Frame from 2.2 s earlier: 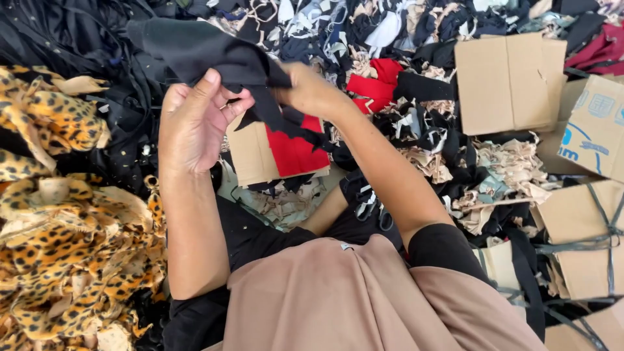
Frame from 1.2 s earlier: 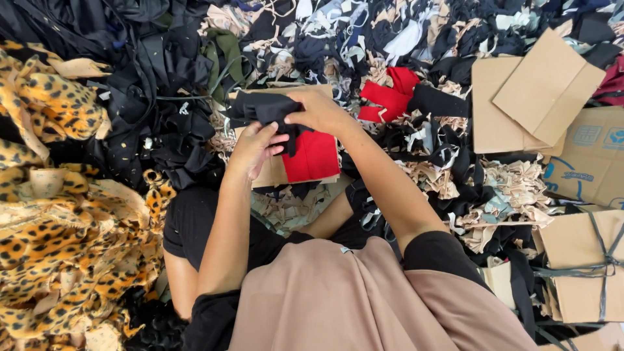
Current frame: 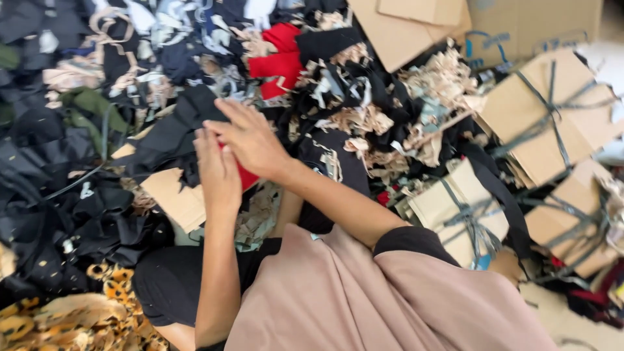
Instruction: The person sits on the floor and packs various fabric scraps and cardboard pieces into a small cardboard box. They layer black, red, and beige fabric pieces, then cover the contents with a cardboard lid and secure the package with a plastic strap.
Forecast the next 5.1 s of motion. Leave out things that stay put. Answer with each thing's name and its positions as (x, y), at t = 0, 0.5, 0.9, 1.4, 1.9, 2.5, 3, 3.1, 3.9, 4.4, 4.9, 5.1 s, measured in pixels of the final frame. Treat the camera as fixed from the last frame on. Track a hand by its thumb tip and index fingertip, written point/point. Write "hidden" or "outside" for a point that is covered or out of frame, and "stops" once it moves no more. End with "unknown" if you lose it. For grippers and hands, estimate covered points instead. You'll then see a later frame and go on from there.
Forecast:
long black fabric strip: hidden (382, 140) (373, 124) (333, 111) (330, 133) (197, 143) (13, 229) (29, 224) (180, 184) (183, 189) (205, 176) (211, 172)
left hand: (226, 149)/(210, 127) (377, 150)/(375, 133) (371, 141)/(366, 113) (304, 132)/(307, 97) (297, 178)/(298, 137) (246, 183)/(235, 155) (176, 207)/(175, 214) (165, 214)/(164, 218) (151, 209)/(138, 194) (160, 196)/(122, 190) (205, 190)/(180, 176) (208, 188)/(179, 173)
right hand: (217, 140)/(204, 124) (381, 150)/(386, 136) (380, 133)/(384, 122) (366, 101)/(358, 130) (345, 107)/(338, 93) (189, 195)/(268, 168) outside outside (216, 139)/(239, 141) (180, 199)/(160, 181) (262, 132)/(239, 118) (281, 156)/(274, 140)

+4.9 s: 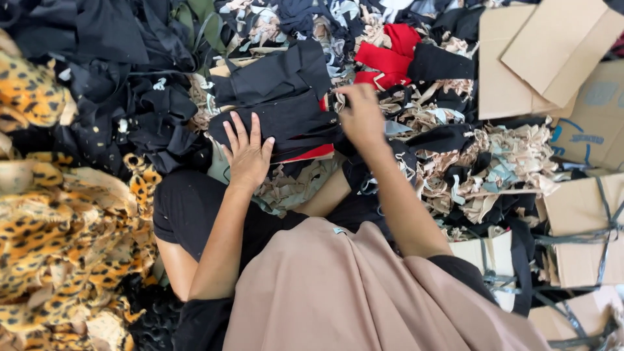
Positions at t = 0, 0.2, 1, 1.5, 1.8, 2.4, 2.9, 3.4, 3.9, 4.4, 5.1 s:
long black fabric strip: (278, 127) (279, 126) (302, 120) (299, 127) (316, 128) (260, 121) (262, 132) stops
left hand: (271, 139)/(254, 115) (273, 138)/(255, 112) (275, 143)/(261, 112) (266, 149)/(257, 117) (267, 143)/(258, 112) (228, 130)/(219, 114) (229, 122)/(217, 105) (265, 125)/(244, 104) (270, 138)/(246, 112) (279, 150)/(257, 116) (281, 153)/(255, 113)
right hand: (345, 114)/(336, 91) (341, 143)/(343, 126) (481, 87)/(489, 86) (521, 111)/(516, 99) (506, 119)/(505, 86) (297, 120)/(292, 91) (293, 139)/(276, 115) (269, 131)/(263, 91) (294, 139)/(272, 106) (296, 120)/(297, 118) (280, 126)/(276, 94)

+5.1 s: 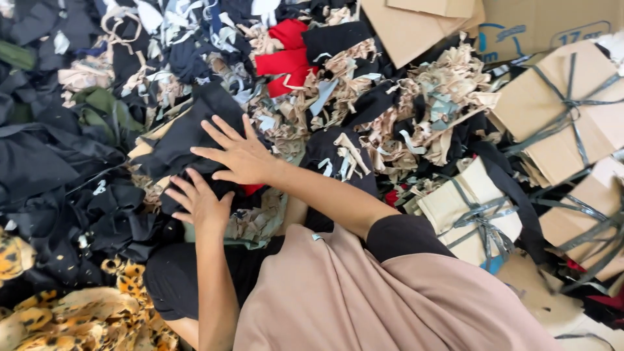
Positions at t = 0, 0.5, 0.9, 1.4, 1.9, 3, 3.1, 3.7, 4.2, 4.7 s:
large bunch of beige and pale green scraps: (449, 88) (449, 88) (421, 99) (361, 69) (173, 162) (199, 164) (199, 153) stops
left hand: (231, 194)/(189, 171) (381, 106)/(371, 50) (419, 124)/(408, 79) (353, 113)/(329, 66) (137, 210)/(130, 188) (194, 203)/(164, 194) (192, 203)/(163, 195) (204, 188)/(162, 174) (214, 185)/(167, 170) (218, 179)/(178, 162)
right hand: (212, 174)/(191, 150) (401, 84)/(415, 34) (422, 94)/(434, 61) (356, 68)/(358, 24) (154, 173)/(129, 130) (190, 155)/(171, 149) (184, 166)/(141, 152) (187, 149)/(155, 149) (195, 150)/(172, 135) (291, 156)/(272, 118)

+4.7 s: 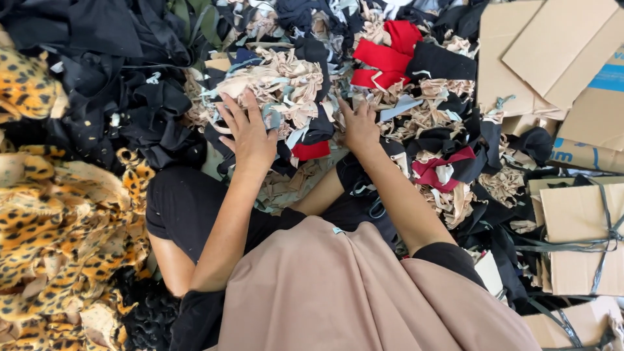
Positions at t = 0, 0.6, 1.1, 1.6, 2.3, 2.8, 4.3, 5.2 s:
small handful of beige scraps: (343, 105) (343, 105) (378, 93) (286, 111) stops
left hand: (272, 128)/(247, 93) (280, 135)/(253, 93) (275, 128)/(243, 92) (245, 129)/(230, 105) (247, 119)/(241, 107) (220, 127)/(224, 113) (169, 168)/(181, 147) (284, 130)/(271, 101)
right hand: (338, 143)/(341, 99) (330, 124)/(321, 85) (379, 103)/(379, 87) (259, 151)/(242, 108) (298, 142)/(301, 145) (290, 156)/(291, 153) (253, 167)/(216, 143) (303, 132)/(307, 105)

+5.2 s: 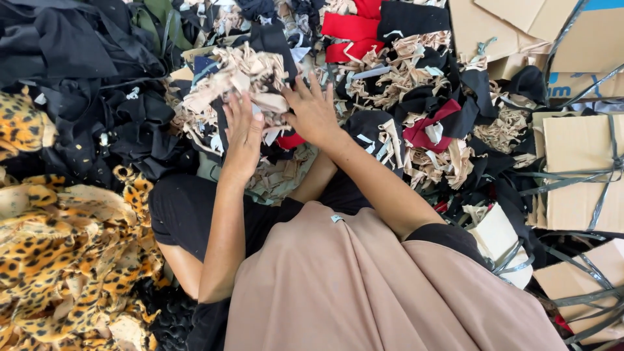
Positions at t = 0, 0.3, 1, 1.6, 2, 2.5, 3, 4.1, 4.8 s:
small printed cardboard sheet: (531, 14) (531, 14) (531, 14) outside outside outside (248, 102) (231, 94) (242, 105)
left hand: (259, 115)/(243, 90) (258, 116)/(249, 101) (252, 113)/(230, 99) (450, 42)/(454, 6) (422, 60)/(410, 41) (405, 75)/(401, 48) (228, 130)/(202, 103) (238, 104)/(215, 84) (250, 87)/(227, 70)
right hand: (284, 117)/(283, 89) (285, 113)/(280, 89) (251, 103)/(247, 74) (542, 39)/(559, 35) (534, 25)/(536, 34) (388, 110)/(396, 100) (287, 87)/(298, 54) (229, 105)/(218, 86) (244, 99)/(229, 66)

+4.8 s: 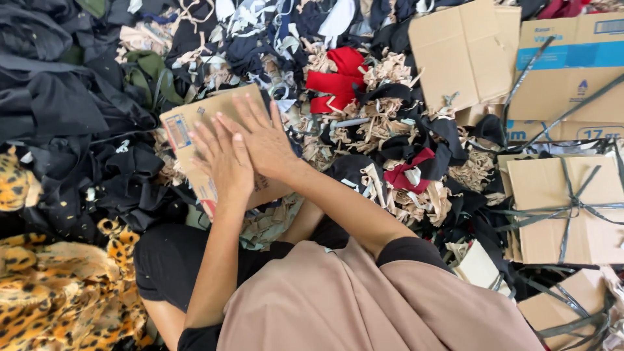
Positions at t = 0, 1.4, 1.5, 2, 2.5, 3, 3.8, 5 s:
small printed cardboard sheet: (229, 151) (227, 150) (227, 150) (227, 150) (240, 170) (237, 151) (219, 147) (231, 165)
red fabric scrap: (336, 80) (336, 80) (339, 81) (356, 77) (217, 126) (251, 167) (223, 163) (226, 144)
left hand: (237, 134)/(215, 118) (259, 135)/(243, 112) (239, 147)/(216, 125) (230, 143)/(207, 126) (182, 166)/(188, 149) (216, 193)/(203, 179) (200, 180)/(195, 166) (218, 172)/(200, 158)
right hand: (231, 144)/(217, 115) (353, 83)/(378, 58) (351, 86)/(372, 68) (354, 79)/(362, 69) (244, 141)/(241, 122) (294, 172)/(296, 137) (237, 159)/(244, 154) (224, 167)/(220, 141)

